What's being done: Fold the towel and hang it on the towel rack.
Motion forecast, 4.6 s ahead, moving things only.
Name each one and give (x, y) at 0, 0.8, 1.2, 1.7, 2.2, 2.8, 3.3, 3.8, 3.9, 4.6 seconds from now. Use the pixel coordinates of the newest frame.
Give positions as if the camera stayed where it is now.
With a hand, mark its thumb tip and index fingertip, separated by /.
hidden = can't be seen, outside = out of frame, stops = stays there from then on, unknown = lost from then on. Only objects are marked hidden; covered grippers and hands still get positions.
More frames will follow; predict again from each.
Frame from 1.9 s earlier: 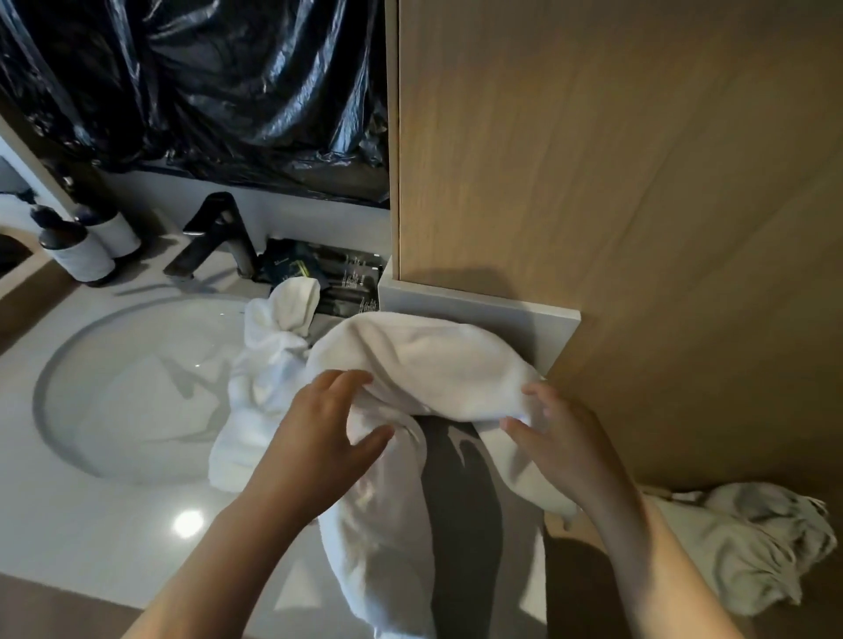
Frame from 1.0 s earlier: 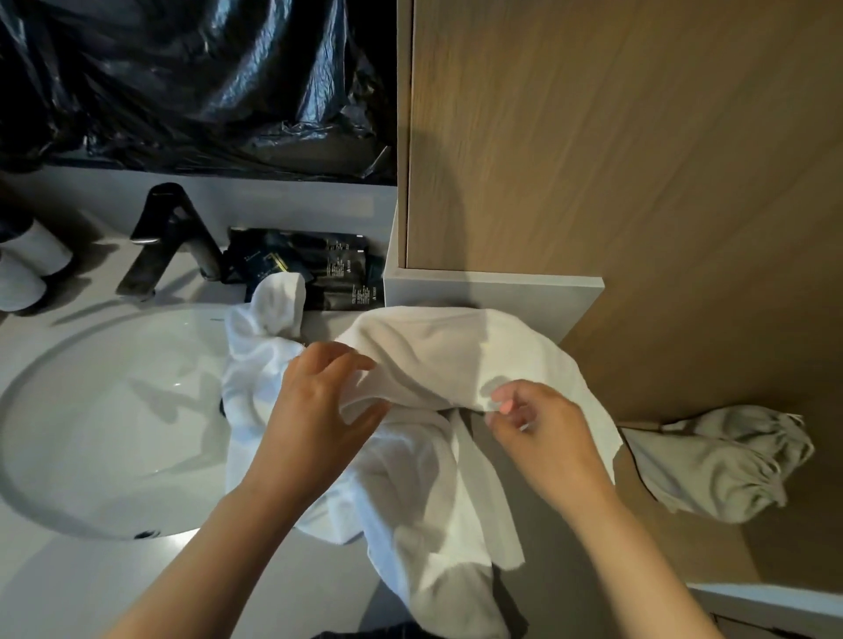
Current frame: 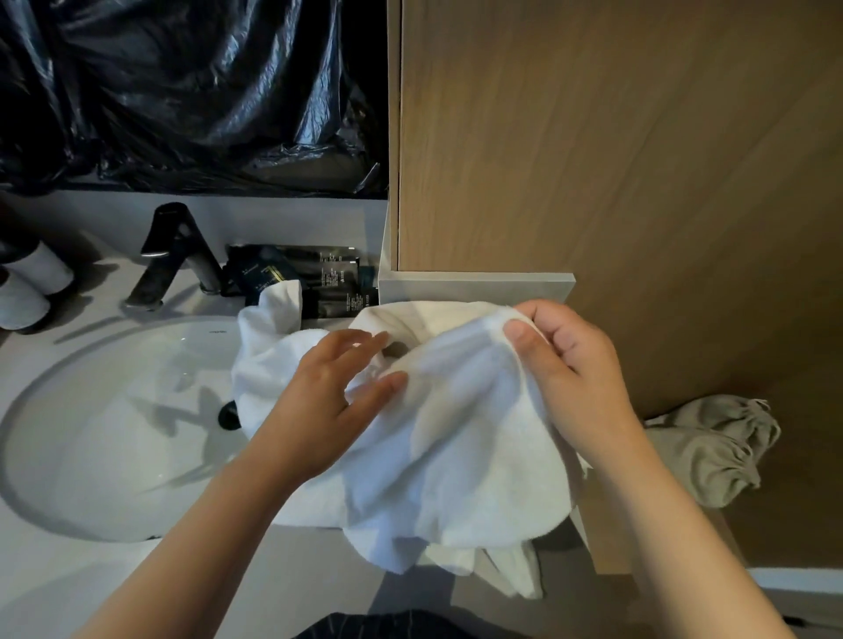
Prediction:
white towel: (441, 441) (457, 416) (449, 417) (447, 401) (471, 368) (449, 383) (454, 380) (477, 353) (478, 354) (440, 420)
left hand: (400, 371)/(391, 329) (365, 331)/(338, 368) (463, 273)/(433, 311) (459, 268)/(450, 295) (420, 379)/(392, 345) (453, 253)/(444, 267) (475, 305)/(449, 297) (403, 261)/(387, 285) (407, 197)/(399, 239) (407, 351)/(390, 336)
right hand: (511, 319)/(495, 334) (597, 293)/(570, 310) (595, 296)/(614, 264) (485, 373)/(515, 407) (607, 292)/(588, 308) (532, 298)/(546, 267) (580, 286)/(579, 314) (629, 204)/(628, 256) (629, 208)/(611, 247) (481, 367)/(475, 333)

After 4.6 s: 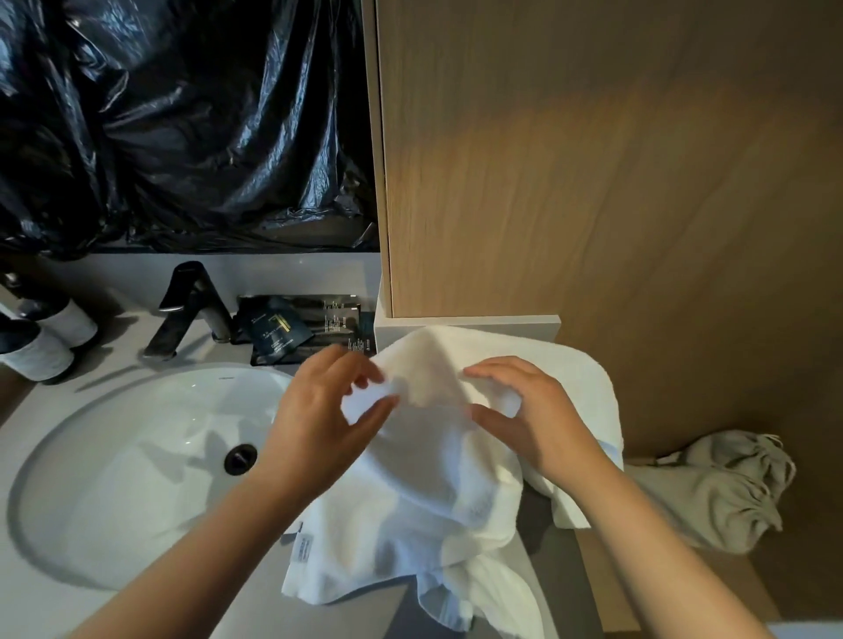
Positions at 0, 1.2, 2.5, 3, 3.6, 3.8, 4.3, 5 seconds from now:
white towel: (428, 461) (385, 466) (412, 451) (422, 450) (407, 440) (409, 449) (420, 466) (425, 444)
left hand: (395, 396)/(379, 382) (357, 362)/(356, 384) (354, 303)/(340, 347) (444, 343)/(431, 303) (372, 299)/(365, 313) (340, 324)/(335, 313) (446, 350)/(458, 351) (378, 301)/(370, 288)
right hand: (468, 409)/(461, 377) (415, 373)/(416, 338) (507, 341)/(500, 358) (487, 326)/(481, 339) (519, 340)/(511, 348) (524, 339)/(522, 358) (482, 334)/(476, 350) (596, 372)/(582, 387)

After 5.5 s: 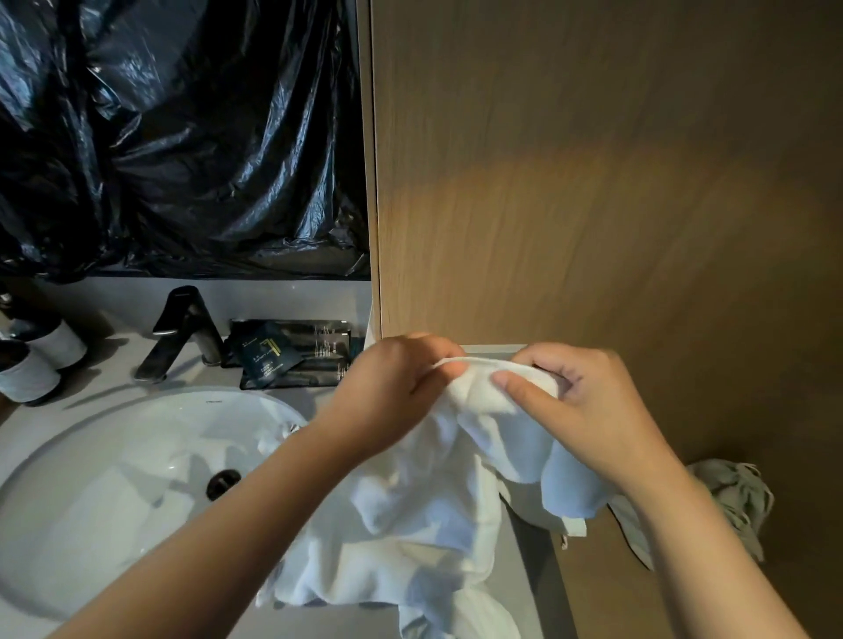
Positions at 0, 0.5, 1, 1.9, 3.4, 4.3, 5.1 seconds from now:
white towel: (421, 487) (425, 461) (417, 467) (413, 478) (429, 303) (403, 357) (461, 262)
left hand: (463, 356)/(463, 368) (415, 320)/(416, 304) (398, 372)/(367, 351) (406, 387)/(422, 377) (336, 2)/outside (298, 115)/(321, 106) (229, 26)/(252, 10)
right hand: (497, 372)/(519, 401) (561, 375)/(548, 364) (487, 392)/(477, 374) (423, 373)/(441, 389) (502, 135)/(493, 170) (544, 301)/(599, 340) outside/(715, 49)

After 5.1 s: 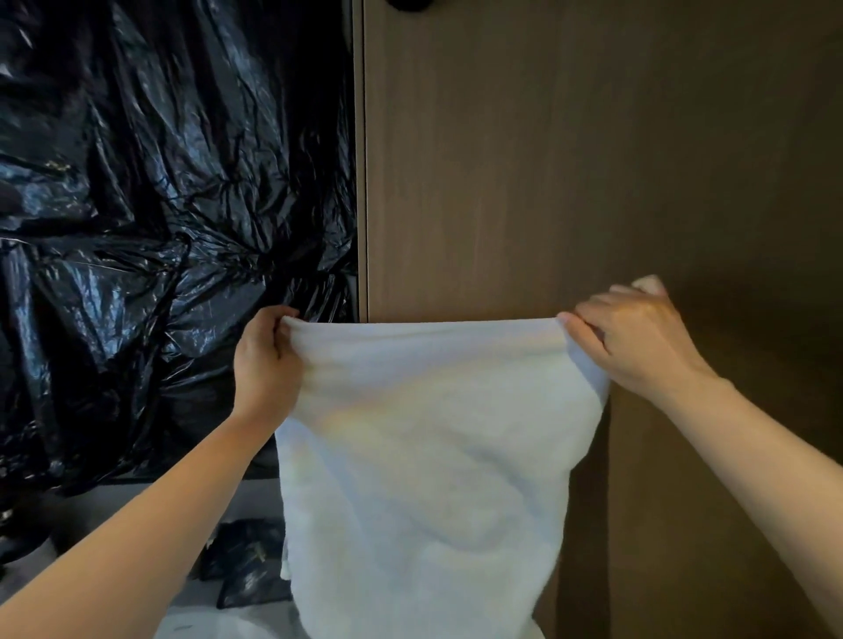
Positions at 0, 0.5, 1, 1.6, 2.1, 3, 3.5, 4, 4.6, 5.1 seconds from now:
white towel: (435, 474) (442, 452) (444, 472) (451, 530) (456, 602) (456, 608) (469, 568) (483, 535) (481, 469) (506, 498)
left hand: (277, 325)/(293, 313) (287, 302)/(302, 286) (307, 318)/(307, 307) (412, 389)/(410, 381) (448, 480)/(453, 470) (440, 535)/(436, 523) (424, 557)/(407, 592) (382, 544)/(369, 560) (340, 445)/(329, 471) (419, 568)/(406, 584)
right hand: (566, 311)/(579, 327) (577, 289)/(608, 326) (571, 330)/(601, 370) (490, 382)/(482, 390) (478, 486)/(468, 488) (466, 487)/(458, 503) (509, 424)/(508, 437) (529, 352)/(526, 367) (569, 290)/(566, 293) (523, 309)/(520, 316)

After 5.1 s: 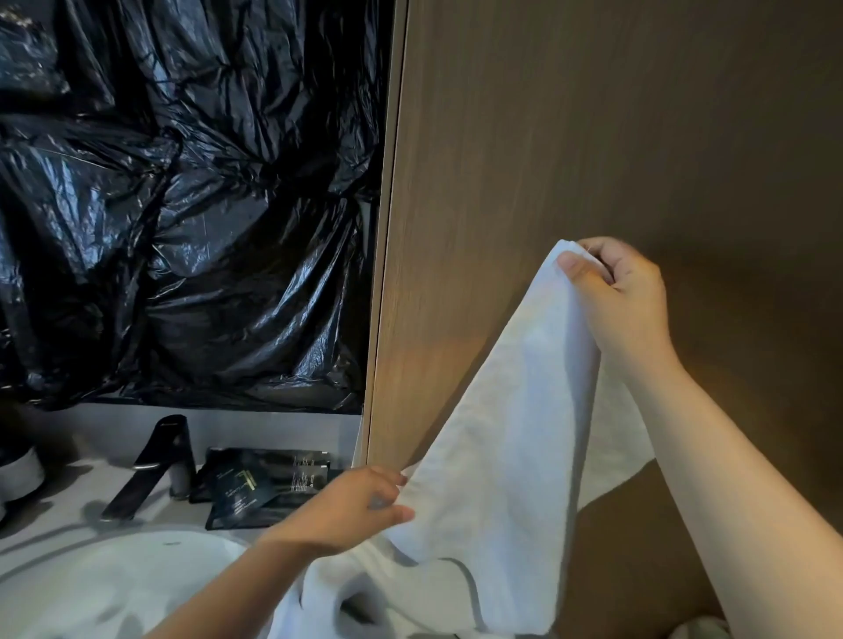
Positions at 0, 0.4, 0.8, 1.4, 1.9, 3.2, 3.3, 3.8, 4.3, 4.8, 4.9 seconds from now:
white towel: (520, 455) (530, 463) (527, 465) (508, 455) (507, 417) (443, 467) (426, 474) (435, 511) (468, 533) (509, 529) (509, 525)
left hand: (419, 514)/(402, 526) (434, 517)/(435, 530) (429, 507)/(437, 499) (365, 454)/(369, 457) (336, 339)/(322, 332) (350, 276)/(340, 271) (374, 291)/(361, 283) (476, 364)/(463, 333) (467, 432)/(462, 427) (459, 484)/(409, 504) (452, 491)/(385, 509)
right hand: (567, 255)/(560, 263) (567, 261)/(560, 268) (571, 264)/(563, 271) (602, 265)/(594, 274) (661, 249)/(652, 258) (606, 366)/(620, 368) (581, 363)/(600, 347) (485, 386)/(470, 387) (505, 400)/(490, 412) (579, 366)/(562, 377) (585, 357)/(568, 370)

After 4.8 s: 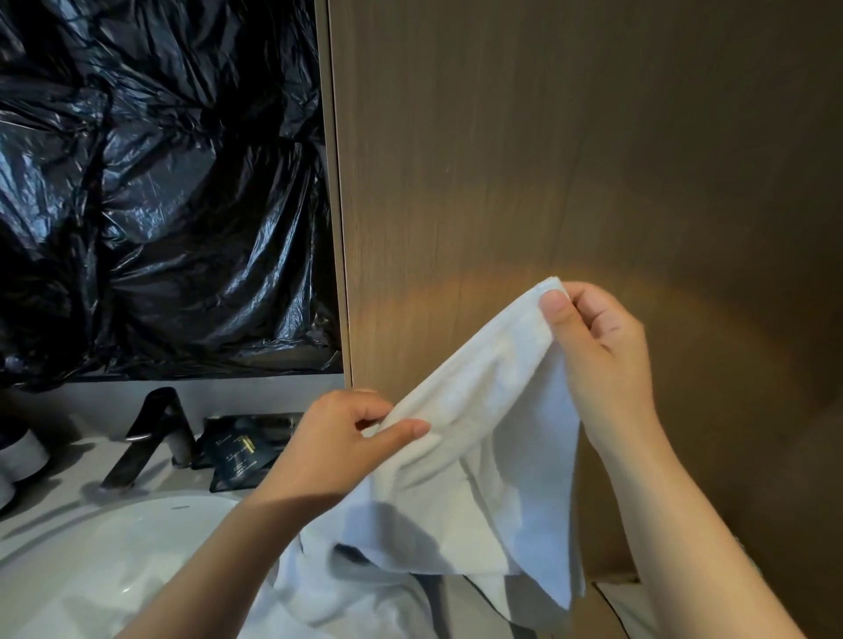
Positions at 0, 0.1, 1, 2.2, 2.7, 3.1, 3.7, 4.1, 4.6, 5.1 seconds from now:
white towel: (481, 461) (481, 458) (497, 419) (468, 355) (461, 359) (465, 382) (495, 374) (485, 469) (467, 458) (429, 470)
left hand: (431, 423)/(384, 448) (423, 431)/(362, 454) (357, 411)/(334, 438) (274, 201)/(284, 197) (277, 203)/(287, 204) (309, 255)/(313, 276) (316, 136)/(329, 169) (336, 310)/(332, 326) (393, 321)/(395, 347) (415, 363)/(424, 357)
right hand: (546, 294)/(530, 308) (552, 283)/(537, 300) (586, 205)/(576, 221) (677, 183)/(664, 199) (662, 213)/(651, 228) (662, 244)/(644, 262) (792, 226)/(740, 250) (666, 327)/(655, 347) (566, 335)/(549, 359) (470, 361)/(465, 377)

